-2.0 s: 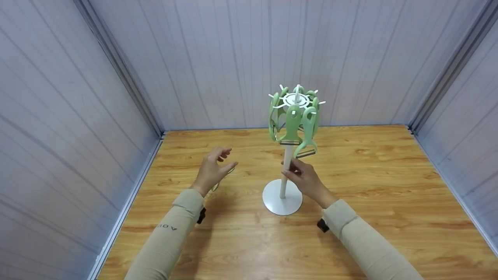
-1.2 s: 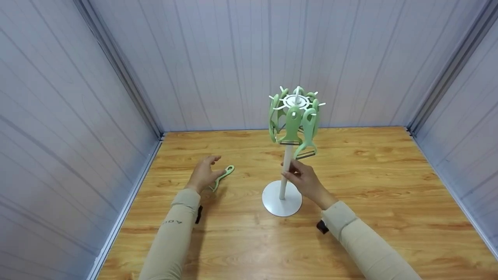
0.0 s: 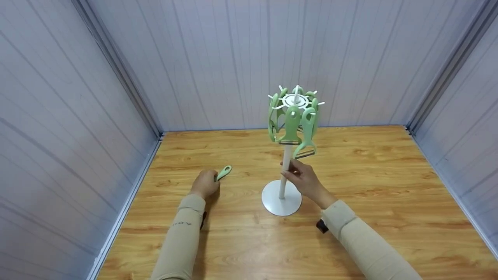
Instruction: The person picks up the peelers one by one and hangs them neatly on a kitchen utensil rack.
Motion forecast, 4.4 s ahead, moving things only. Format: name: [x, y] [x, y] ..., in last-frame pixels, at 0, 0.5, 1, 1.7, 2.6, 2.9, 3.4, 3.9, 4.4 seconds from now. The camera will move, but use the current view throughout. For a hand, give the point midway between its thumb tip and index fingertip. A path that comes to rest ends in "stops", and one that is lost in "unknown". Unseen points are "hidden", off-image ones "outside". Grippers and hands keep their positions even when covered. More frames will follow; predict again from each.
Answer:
mint green peeler: [219, 176] [218, 176] [220, 167] [223, 159] [239, 145] [243, 144] [250, 139] [260, 128] [274, 124]
left hand: [215, 181] [216, 179] [219, 169] [223, 160] [240, 145] [245, 141] [251, 135] [258, 126] [268, 124]

